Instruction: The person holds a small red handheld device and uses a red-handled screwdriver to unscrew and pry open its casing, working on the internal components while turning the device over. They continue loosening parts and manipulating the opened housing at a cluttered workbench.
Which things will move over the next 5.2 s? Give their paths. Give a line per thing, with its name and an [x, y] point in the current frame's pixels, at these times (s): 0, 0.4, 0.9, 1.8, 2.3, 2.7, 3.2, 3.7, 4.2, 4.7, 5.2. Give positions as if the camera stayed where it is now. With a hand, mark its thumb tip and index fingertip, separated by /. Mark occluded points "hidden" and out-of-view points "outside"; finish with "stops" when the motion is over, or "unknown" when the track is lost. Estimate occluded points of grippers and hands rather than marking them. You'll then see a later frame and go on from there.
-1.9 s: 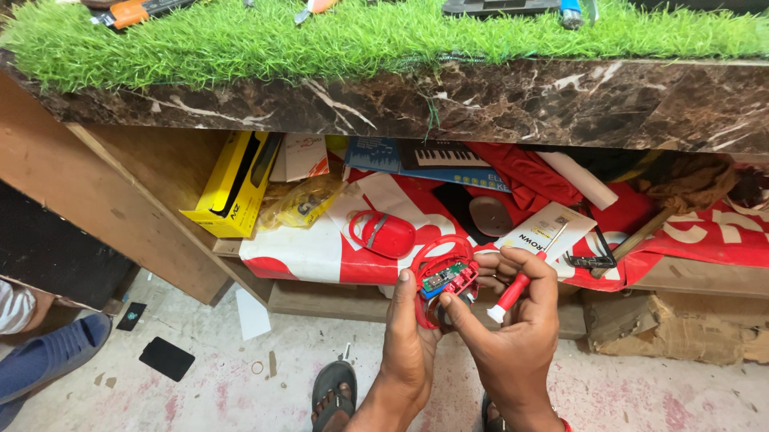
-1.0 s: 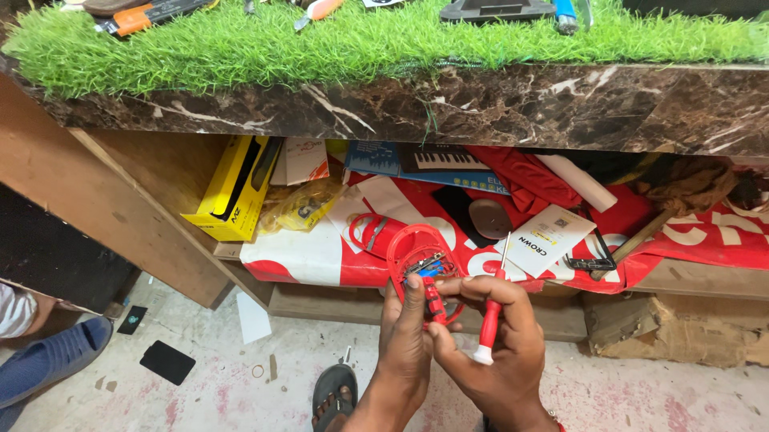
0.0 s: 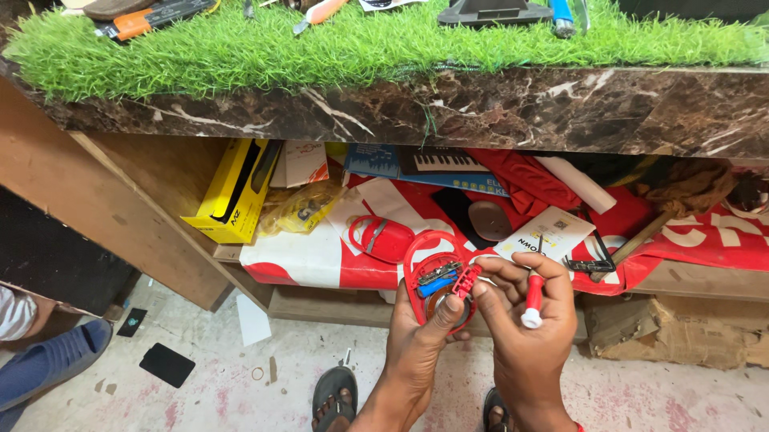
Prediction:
open red speaker housing with circuit board: [439, 281] [440, 281] [441, 282] [443, 283] [445, 284] [458, 300] [459, 297] stops
red screwdriver with white cap: [535, 287] [525, 285] [515, 285] [525, 287] [541, 286] [532, 288] [524, 288] [523, 288] [523, 288] [520, 289] [515, 291]
left hand: [457, 296]/[440, 265] [459, 296]/[444, 267] [463, 306]/[450, 268] [458, 313]/[456, 261] [407, 280]/[452, 268] [413, 285]/[468, 279] [423, 289]/[460, 270] [430, 291]/[457, 266] [429, 291]/[457, 264] stops
right hand: [482, 289]/[517, 255] [473, 297]/[509, 252] [470, 307]/[496, 250] [466, 313]/[501, 259] [477, 297]/[521, 254] [463, 297]/[514, 259] [455, 297]/[506, 260] [455, 296]/[505, 261] [454, 295]/[503, 261] [453, 297]/[498, 263] [453, 295]/[492, 264]

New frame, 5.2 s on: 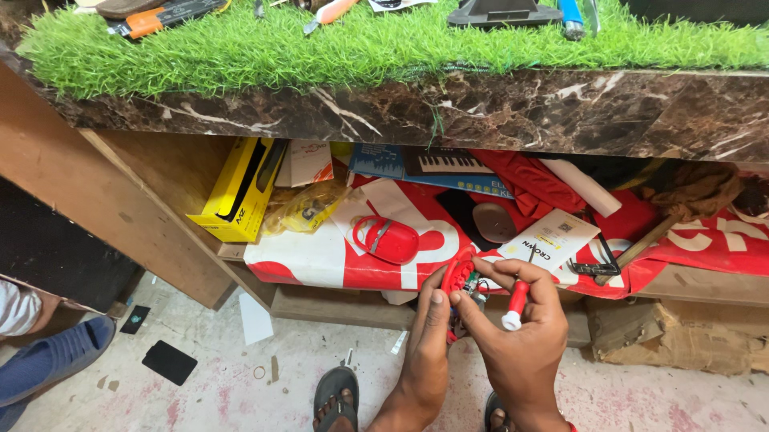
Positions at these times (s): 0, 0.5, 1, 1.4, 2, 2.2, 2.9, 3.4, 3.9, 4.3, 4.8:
open red speaker housing with circuit board: [463, 295] [453, 296] [452, 305] [456, 309] [457, 313] [459, 313] [458, 312] [460, 311] [459, 311] [454, 304] [451, 303]
red screwdriver with white cap: [520, 293] [528, 287] [513, 283] [513, 287] [515, 288] [516, 287] [518, 286] [516, 285] [514, 285] [508, 283] [504, 283]
small red plastic button strip: [460, 277] [445, 274] [450, 284] [458, 289] [459, 291] [460, 291] [462, 290] [463, 290] [462, 290] [452, 283] [449, 285]
left hand: [431, 290]/[457, 262] [412, 287]/[463, 277] [417, 285]/[462, 289] [430, 288]/[465, 292] [435, 291]/[466, 295] [435, 292]/[466, 296] [434, 290]/[466, 293] [435, 291]/[466, 293] [435, 291]/[465, 294] [442, 295]/[468, 290] [456, 300]/[466, 288]
right hand: [458, 296]/[497, 266] [476, 284]/[507, 262] [488, 282]/[487, 266] [485, 289]/[485, 268] [483, 291]/[486, 272] [483, 291]/[486, 272] [498, 284]/[488, 268] [492, 281]/[486, 268] [490, 283]/[486, 268] [486, 289]/[484, 263] [484, 294]/[479, 264]

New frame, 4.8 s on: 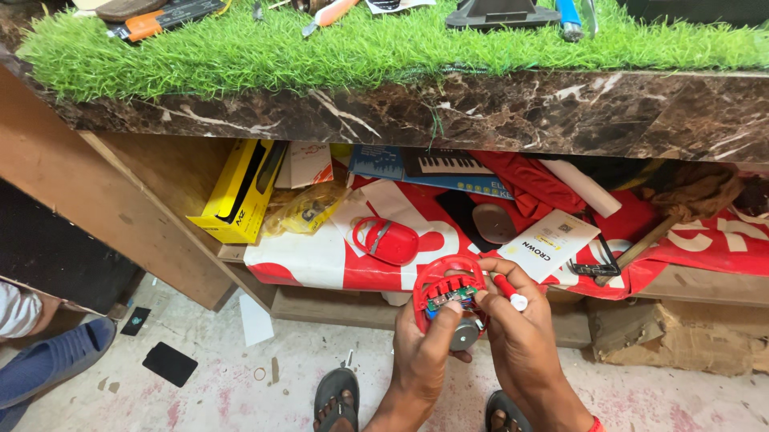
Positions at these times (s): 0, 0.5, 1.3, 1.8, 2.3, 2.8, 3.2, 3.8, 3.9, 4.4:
open red speaker housing with circuit board: [451, 304] [442, 304] [440, 305] [438, 306] [432, 300] [434, 301] [434, 298] [435, 306] stops
red screwdriver with white cap: [503, 284] [495, 288] [496, 295] [492, 294] [518, 301] [501, 306] [497, 310] [496, 318] [495, 321] [495, 330]
small red plastic button strip: [448, 286] [441, 288] [440, 290] [438, 290] [431, 284] [433, 288] [432, 284] [433, 296] [434, 295] [428, 299]
left hand: [456, 302]/[466, 289] [458, 305]/[458, 290] [460, 306]/[459, 293] [456, 309]/[456, 294] [449, 301]/[449, 299] [457, 305]/[444, 294] [454, 301]/[442, 291] [459, 310]/[444, 294] [461, 309]/[443, 294] [461, 310]/[434, 303]
right hand: [483, 295]/[478, 265] [475, 304]/[469, 272] [471, 302]/[470, 281] [473, 303]/[468, 279] [478, 305]/[492, 274] [475, 305]/[477, 277] [476, 313]/[476, 278] [476, 315]/[474, 289] [473, 315]/[474, 293] [478, 318]/[474, 302]

